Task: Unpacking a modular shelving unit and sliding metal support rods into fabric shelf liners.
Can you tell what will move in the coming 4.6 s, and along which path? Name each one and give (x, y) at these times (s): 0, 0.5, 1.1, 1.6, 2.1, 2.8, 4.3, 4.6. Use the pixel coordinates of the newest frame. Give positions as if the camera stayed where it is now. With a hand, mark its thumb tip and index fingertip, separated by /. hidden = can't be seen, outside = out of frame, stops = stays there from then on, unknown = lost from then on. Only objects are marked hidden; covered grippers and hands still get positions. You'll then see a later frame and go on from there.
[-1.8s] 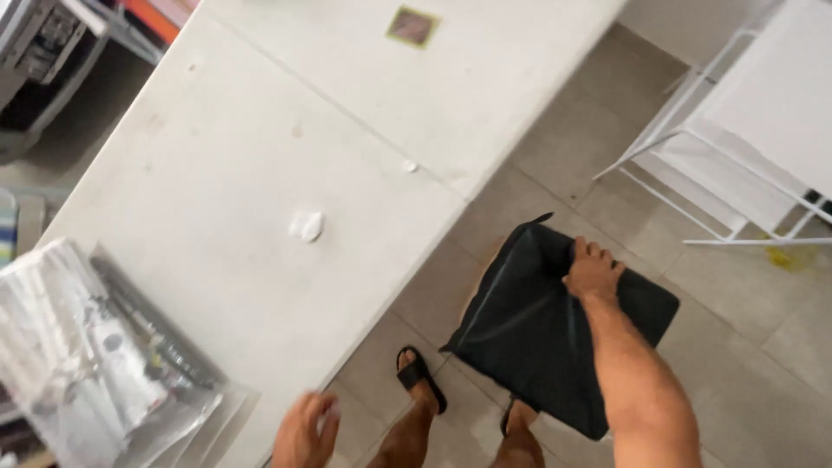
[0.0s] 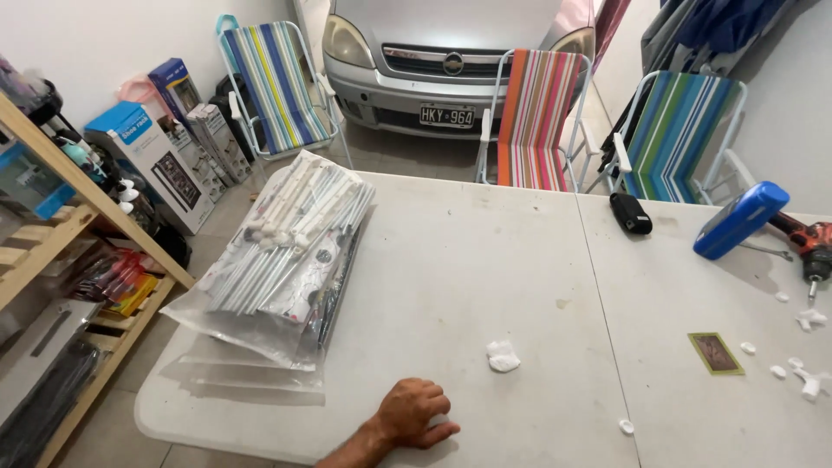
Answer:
clear plastic packaging bag: (279, 247) (279, 247) (279, 247) (279, 247) (279, 247) (301, 244) (425, 347) (453, 341)
bundle of long rods, brackets and dotted fabric: (283, 247) (283, 247) (283, 247) (283, 247) (283, 247) (306, 242) (431, 338) (453, 329)
left hand: (458, 426)/(438, 416) (452, 413)/(432, 410) (446, 392)/(427, 400) (426, 367)/(419, 358) (407, 363)/(401, 351) (288, 260)/(240, 240) (439, 422)/(437, 410) (497, 453)/(490, 426)

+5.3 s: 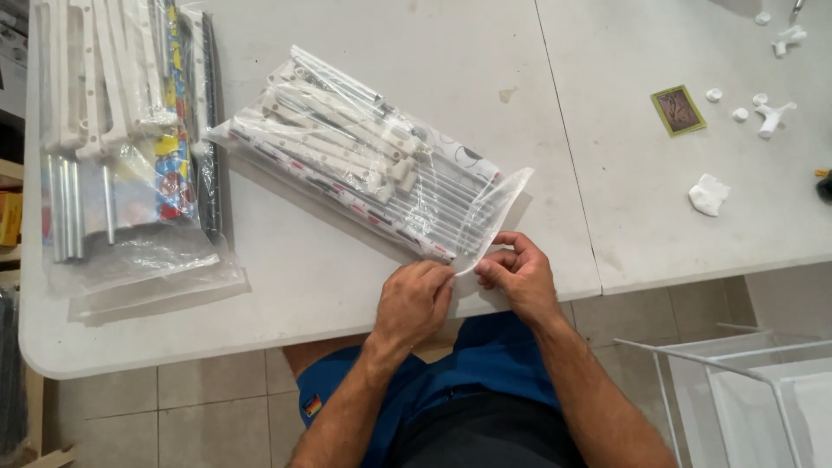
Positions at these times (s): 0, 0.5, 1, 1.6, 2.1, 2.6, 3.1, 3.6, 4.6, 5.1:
clear plastic packaging bag: (370, 166) (369, 166) (372, 165) (382, 198) (378, 200) (387, 200) (417, 236) (433, 195) (280, 131) (286, 79)
bundle of long rods, brackets and dotted fabric: (367, 156) (366, 156) (364, 157) (360, 193) (348, 194) (356, 194) (390, 228) (448, 215) (543, 197) (563, 215)
stack of dotted fabric liners: hidden hidden hidden hidden hidden hidden hidden hidden (308, 142) (319, 99)
left hand: (453, 280)/(456, 276) (450, 284)/(451, 277) (468, 289)/(462, 292) (408, 299)/(394, 284) (405, 278)/(383, 242) (412, 288)/(402, 253) (270, 217)/(258, 211) (248, 137)/(256, 136) (12, 61)/(30, 63) unknown
right hand: (478, 264)/(489, 240) (473, 267)/(487, 247) (479, 288)/(477, 289) (434, 224)/(451, 200) (421, 245)/(444, 210) (413, 255)/(442, 207) (463, 286)/(457, 244) (512, 260)/(501, 226) (576, 225)/(583, 137) (487, 234)/(496, 166)

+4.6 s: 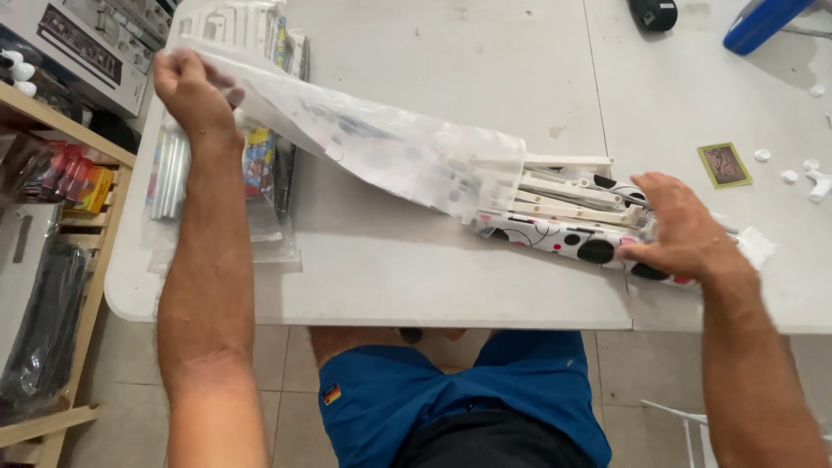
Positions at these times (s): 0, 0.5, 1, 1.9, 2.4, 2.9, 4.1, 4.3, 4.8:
clear plastic packaging bag: (364, 137) (379, 93) (396, 42) (293, 46) (359, 53) (443, 61) (345, 88) (293, 84) (226, 130)
bundle of long rods, brackets and dotted fabric: (591, 218) (601, 237) (600, 241) (591, 245) stops
stack of dotted fabric liners: (383, 149) (401, 114) (420, 73) (313, 71) (387, 105) (455, 136) (565, 199) (566, 202) (552, 203)
right hand: (618, 256)/(633, 175) (529, 255)/(545, 194) (530, 251)/(551, 188) (500, 190)/(509, 170) (429, 238)/(438, 176) (511, 182)/(506, 152) (558, 220)/(561, 216) stops

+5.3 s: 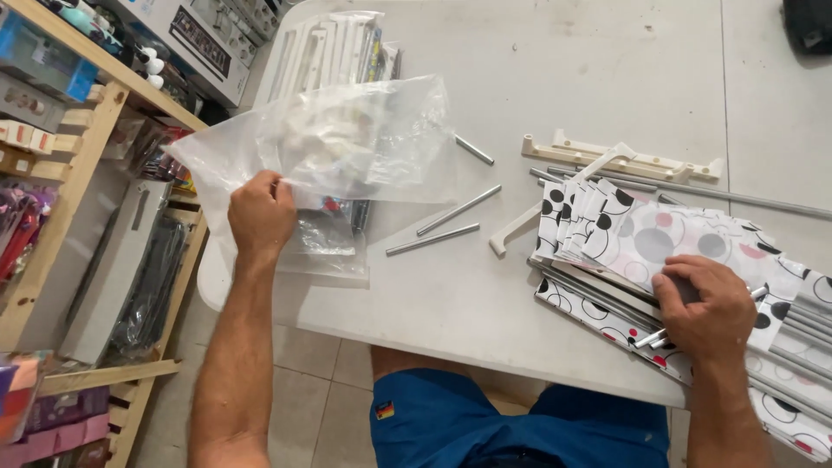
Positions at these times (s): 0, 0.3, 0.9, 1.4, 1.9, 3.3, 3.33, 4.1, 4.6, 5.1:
clear plastic packaging bag: (312, 149) (332, 134) (344, 103) (356, 75) (350, 61) (360, 52) stops
bagged shelf kit with colorful fabric: (318, 137) (318, 137) (325, 78) (339, 58) (334, 64) (348, 76) stops
bagged shelf kit with dark fabric: (361, 202) (361, 202) (325, 170) (360, 118) (346, 112) stops
stack of dotted fabric liners: (663, 247) (663, 247) (663, 247) (663, 247) (663, 247) (673, 248) (676, 247) (535, 203) (512, 309) (564, 337)
short metal rod: (699, 319) (701, 318) (700, 314) (697, 316) (693, 314) (686, 320) (686, 320) (709, 280) hidden hidden
left hand: (280, 185)/(283, 184) (345, 193)/(291, 175) (303, 175)/(300, 101) (292, 104)/(315, 46) (276, 61)/(288, 72) (619, 229)/(584, 164) (621, 231)/(590, 160) (476, 229)/(466, 183) (484, 335)/(483, 304) (498, 339)/(495, 293)
right hand: (658, 275)/(664, 270) (661, 273)/(665, 270) (662, 272)/(665, 270) (663, 275)/(666, 271) (657, 272)/(661, 267) (660, 355)/(687, 339) (659, 355)/(685, 339) (655, 312)/(678, 284) (578, 361)/(608, 285) (643, 361)/(660, 335)

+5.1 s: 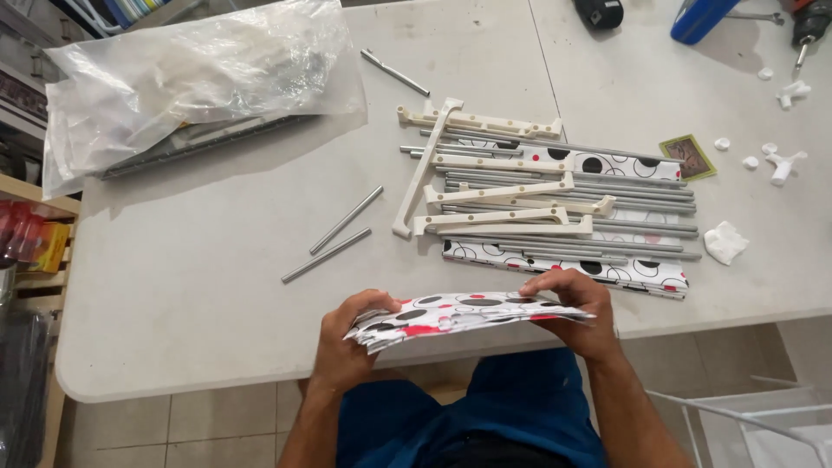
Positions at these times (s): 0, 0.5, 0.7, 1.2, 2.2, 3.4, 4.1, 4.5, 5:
stack of dotted fabric liners: (465, 316) (458, 292) (441, 365) (395, 314) (343, 332) stops
short metal rod: hidden hidden hidden hidden (538, 273) (420, 259) (409, 263) (410, 254) (418, 257)
left hand: (401, 337)/(388, 294) (408, 313)/(403, 308) (389, 382)/(408, 344) (397, 315)/(396, 301) (384, 261)/(400, 241) (386, 257)/(403, 238) (388, 255)/(403, 242) (393, 254)/(404, 248) (407, 251)/(419, 249)
right hand: (529, 317)/(536, 290) (506, 294)/(511, 285) (513, 318)/(506, 318) (550, 262)/(551, 255) (557, 276)/(553, 264) (440, 275)/(437, 261) (431, 281)/(428, 263) (437, 256)/(428, 252) (466, 233)/(469, 217)

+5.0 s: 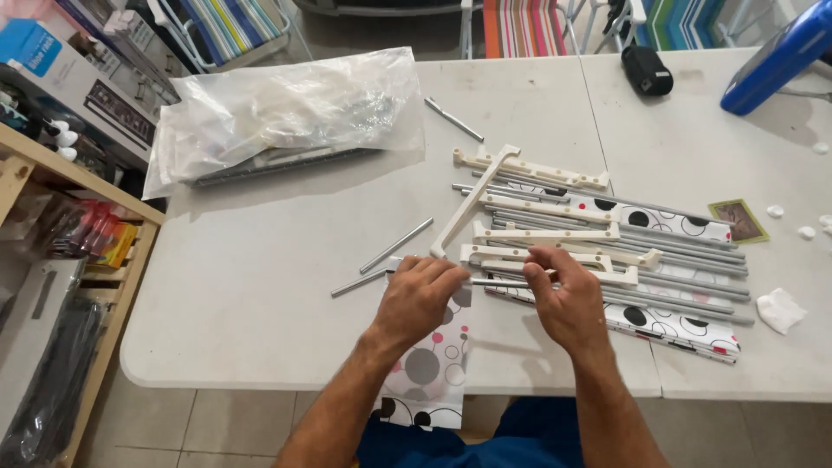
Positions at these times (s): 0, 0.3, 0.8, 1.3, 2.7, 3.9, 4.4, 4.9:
single dotted fabric liner: (430, 344) (443, 355) (416, 341) (416, 341) (407, 318) (433, 318) (376, 260) (193, 254)
short metal rod: (487, 281) (477, 284) (421, 259) (421, 259) (421, 259) (421, 259) (400, 251) (221, 235)
short metal rod: (397, 246) (397, 246) (407, 237) (447, 276) (505, 389) (459, 370) (320, 251) (195, 291)
left hand: (459, 280)/(470, 280) (471, 287)/(489, 284) (406, 232)/(404, 220) (454, 286)/(470, 275) (449, 395)/(446, 364) (474, 370)/(474, 377) (322, 248)/(325, 254) (221, 282)/(215, 285)
right hand: (520, 269)/(521, 255) (523, 283)/(523, 261) (536, 338)/(538, 335) (536, 336)/(534, 319) (527, 402)/(515, 386) (478, 357)/(476, 354) (500, 354)/(496, 347) (496, 361)/(494, 351)

